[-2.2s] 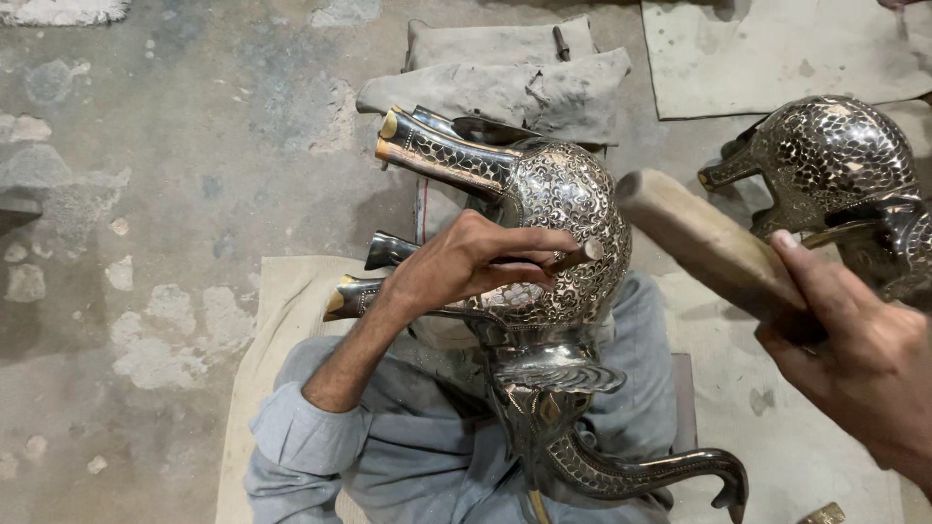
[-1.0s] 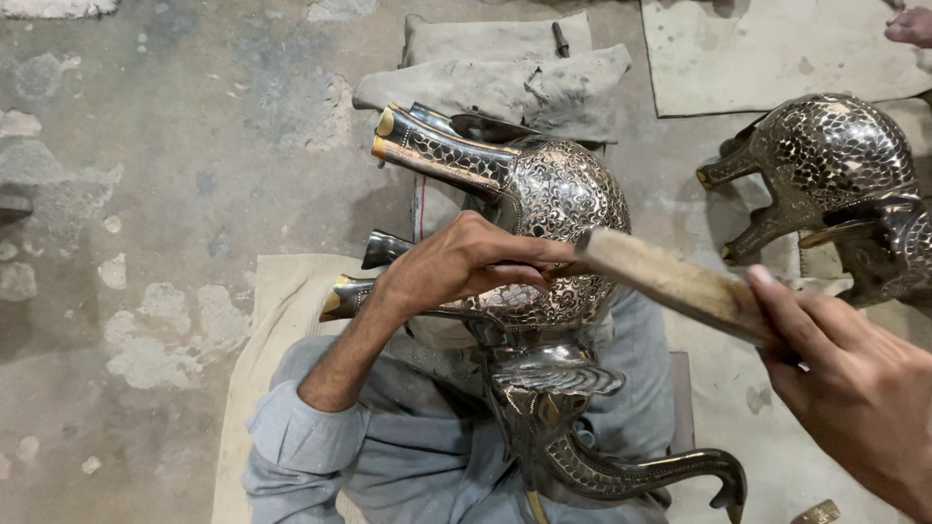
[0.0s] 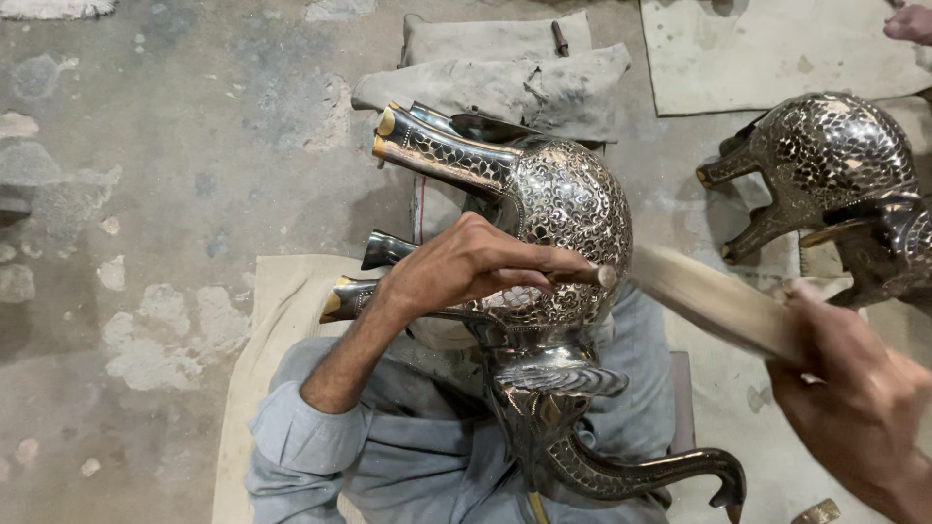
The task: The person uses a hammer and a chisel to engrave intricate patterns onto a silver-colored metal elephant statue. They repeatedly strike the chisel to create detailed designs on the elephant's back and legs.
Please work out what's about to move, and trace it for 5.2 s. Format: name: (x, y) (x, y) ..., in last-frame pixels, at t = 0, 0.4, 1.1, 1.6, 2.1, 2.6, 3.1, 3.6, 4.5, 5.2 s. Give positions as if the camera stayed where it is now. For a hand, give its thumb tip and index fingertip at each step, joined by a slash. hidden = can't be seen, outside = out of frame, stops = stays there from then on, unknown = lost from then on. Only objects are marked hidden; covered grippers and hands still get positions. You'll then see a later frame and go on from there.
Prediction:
flat wooden mallet stick: (724, 306) (708, 297) (714, 268) (727, 351) (769, 398) (695, 243) (628, 176) (490, 83) (503, 137) (485, 142)
small metal chisel: (582, 275) (583, 276) (591, 272) (608, 302) (604, 318) (474, 214) (471, 225) (465, 232) (467, 229) (470, 224)
left hand: (542, 292)/(583, 260) (544, 293)/(584, 262) (550, 290)/(592, 263) (543, 270)/(608, 289) (530, 274)/(608, 297) (499, 241)/(478, 202) (506, 247)/(467, 216) (496, 247)/(463, 223) (499, 246)/(465, 217) (501, 245)/(468, 217)
right hand: (773, 346)/(798, 295) (756, 363)/(769, 284) (732, 336)/(753, 252) (763, 332)/(781, 307) (758, 334)/(781, 322) (748, 295)/(747, 226) (720, 210)/(693, 148) (637, 113)/(567, 40) (581, 93)/(540, 71) (609, 82)/(564, 85)

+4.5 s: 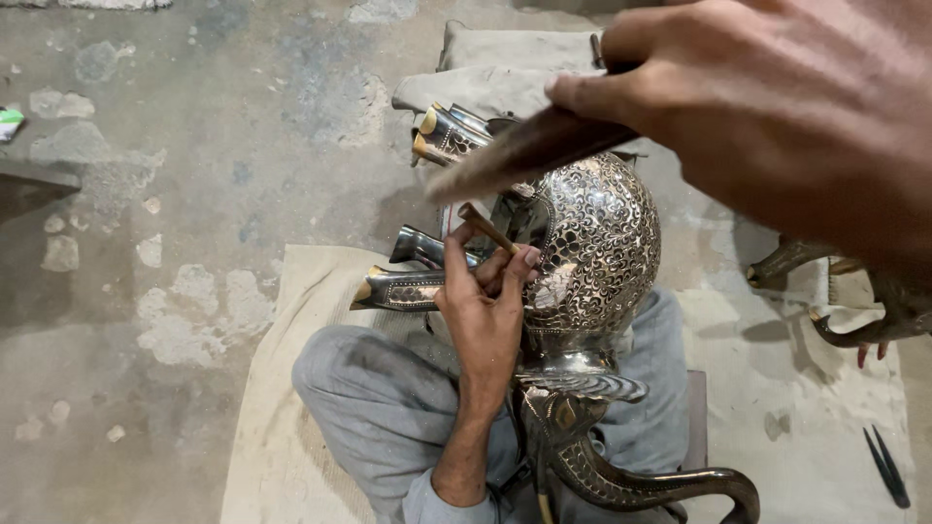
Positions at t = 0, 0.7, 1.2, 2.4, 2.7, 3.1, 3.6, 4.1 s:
flat wooden mallet stick: (536, 144) (517, 148) (550, 147) (481, 91) (482, 119) (548, 163) (711, 177) (708, 220)
small metal chisel: (491, 231) (494, 228) (494, 227) (490, 240) (489, 239) (494, 236) (577, 237) (578, 226)
left hand: (522, 250)/(490, 220) (523, 250)/(493, 220) (521, 252)/(495, 220) (522, 256)/(492, 237) (525, 258)/(493, 236) (520, 248)/(489, 223) (551, 264)/(583, 219) (552, 263)/(580, 211)
right hand: (617, 105)/(577, 82) (645, 96)/(599, 97) (665, 93)/(595, 73) (621, 92)/(543, 47) (610, 96)/(554, 64) (676, 129)/(630, 97) (756, 271)/(766, 184) (775, 296)/(768, 215)

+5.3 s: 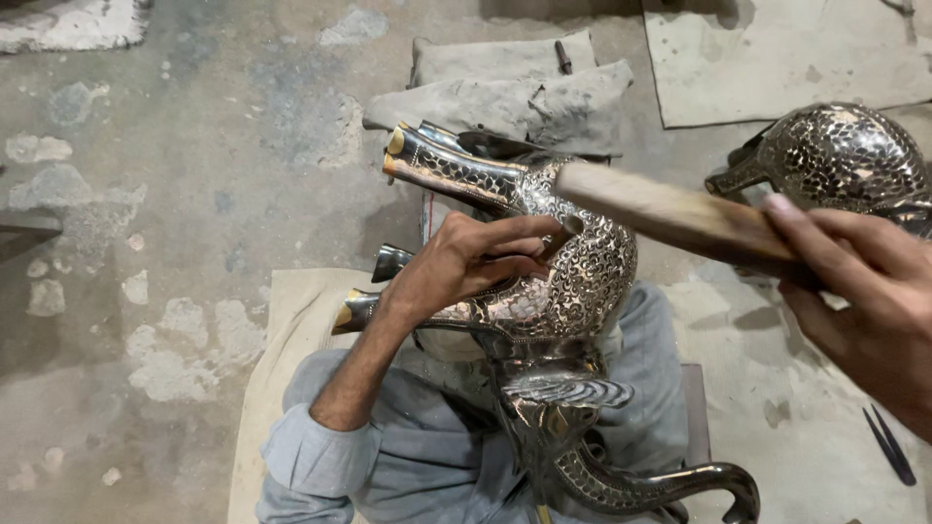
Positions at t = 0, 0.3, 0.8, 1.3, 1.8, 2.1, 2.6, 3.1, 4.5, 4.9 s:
flat wooden mallet stick: (687, 223) (733, 223) (764, 233) (775, 239) (801, 240) (743, 249) (704, 241) (703, 265) (716, 245) (761, 306)
small metal chisel: (561, 239) (561, 242) (564, 247) (566, 251) (568, 253) (571, 254) (583, 251) (577, 266) (580, 259) (581, 273)
left hand: (537, 272)/(559, 219) (536, 270)/(560, 222) (536, 278)/(562, 231) (538, 280)/(566, 236) (540, 277)/(568, 240) (540, 279)/(571, 240) (553, 279)/(584, 240) (552, 277)/(593, 257) (546, 279)/(584, 248) (543, 284)/(582, 260)
right hand: (782, 283)/(776, 201) (778, 287)/(805, 205) (778, 288)/(815, 206) (782, 284)/(830, 201) (798, 299)/(790, 230) (787, 319)/(781, 253) (777, 310)/(768, 230) (804, 302)/(796, 258) (789, 308)/(787, 235) (778, 318)/(790, 295)

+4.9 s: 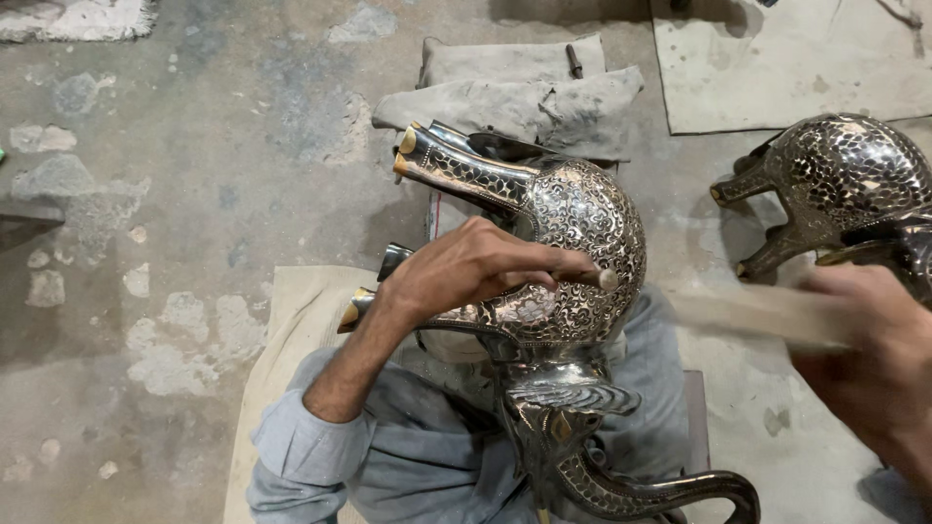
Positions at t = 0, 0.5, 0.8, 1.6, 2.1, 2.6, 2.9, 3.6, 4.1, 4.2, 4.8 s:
flat wooden mallet stick: (765, 314) (743, 270) (716, 282) (737, 265) (798, 266) (862, 278) (810, 275) (855, 287) (785, 310) (804, 292) (805, 319)
small metal chisel: (585, 277) (574, 242) (606, 240) (616, 258) (617, 259) (617, 264) (619, 265) (622, 271) (624, 277) stops
left hand: (546, 287)/(587, 264) (551, 254)/(581, 230) (573, 265)/(611, 223) (577, 272)/(621, 240) (581, 273)/(625, 241) (577, 278)/(624, 249) (576, 278)/(623, 252) (573, 287)/(622, 262) (573, 291)/(627, 269) stops
right hand: (781, 327)/(793, 305) (778, 323)/(794, 251) (749, 358)/(763, 275) (783, 334)/(801, 267) (796, 327)/(842, 255) (782, 326)/(823, 286) (777, 328)/(824, 260) (780, 332)/(801, 292) (785, 337)/(804, 299) (796, 339)/(821, 300) (777, 349)/(788, 306)

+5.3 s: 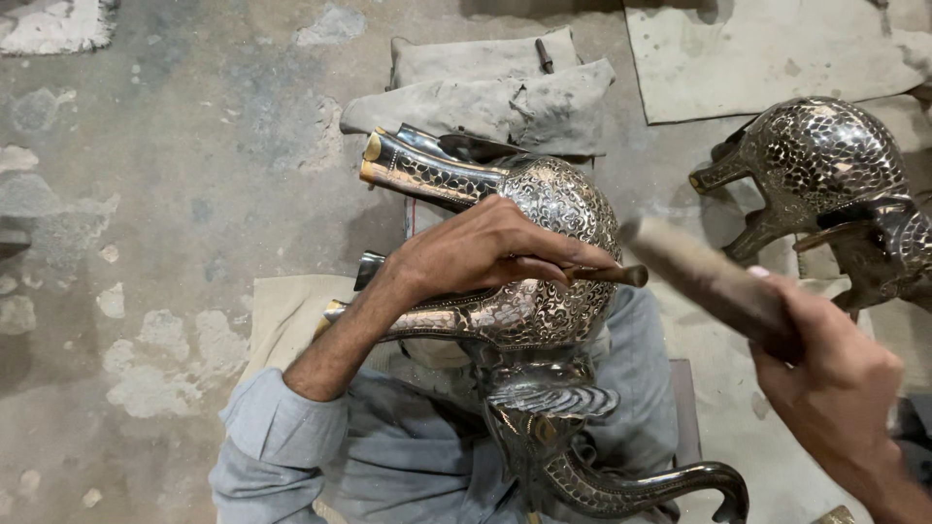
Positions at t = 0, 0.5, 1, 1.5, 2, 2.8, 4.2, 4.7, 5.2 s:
flat wooden mallet stick: (717, 287) (718, 285) (677, 246) (731, 246) (715, 225) (682, 228) (489, 95) (473, 110) (491, 100)
small metal chisel: (609, 274) (604, 269) (607, 244) (608, 248) (609, 252) (613, 270) (474, 247) (474, 242) (475, 239)
left hand: (565, 290)/(614, 266) (561, 287)/(609, 264) (567, 269)/(603, 231) (569, 269)/(612, 232) (565, 270)/(608, 238) (551, 268)/(595, 260) (506, 263)/(465, 231) (508, 259)/(471, 229) (511, 254)/(478, 229)
right hand: (762, 330)/(773, 289) (757, 322)/(774, 286) (726, 317)/(723, 241) (773, 281)/(801, 241) (744, 290)/(766, 255) (726, 289)/(741, 261) (666, 122)/(577, 60) (632, 102)/(561, 52) (644, 96)/(563, 48)

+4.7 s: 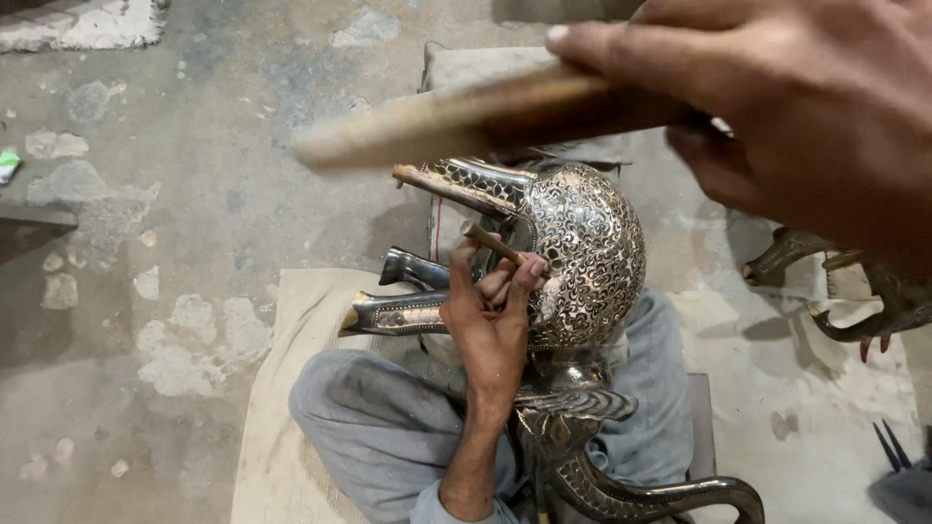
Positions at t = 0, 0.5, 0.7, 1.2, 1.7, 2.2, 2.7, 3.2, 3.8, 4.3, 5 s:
flat wooden mallet stick: (502, 115) (522, 106) (556, 130) (555, 124) (548, 126) (551, 123) (533, 97) (552, 140) (539, 170) (439, 134) (533, 189)
small metal chisel: (495, 245) (496, 241) (496, 238) (502, 235) (505, 236) (506, 237) (506, 237) (499, 246) (504, 251) (503, 253) (492, 264)
left hand: (528, 262)/(493, 231) (531, 258)/(500, 232) (532, 260)/(494, 228) (530, 260)/(494, 223) (532, 260)/(500, 220) (531, 260)/(502, 220) (535, 262)/(502, 224) (535, 265)/(501, 236) (536, 266)/(509, 245) stops
right hand: (661, 112)/(593, 61) (674, 107)/(595, 57) (683, 93)/(614, 76) (706, 112)/(630, 75) (690, 119)/(621, 76) (678, 97)/(610, 66) (689, 107)/(616, 68) (698, 121)/(611, 63) (650, 118)/(587, 99) (634, 122)/(554, 70) (663, 128)/(606, 105)

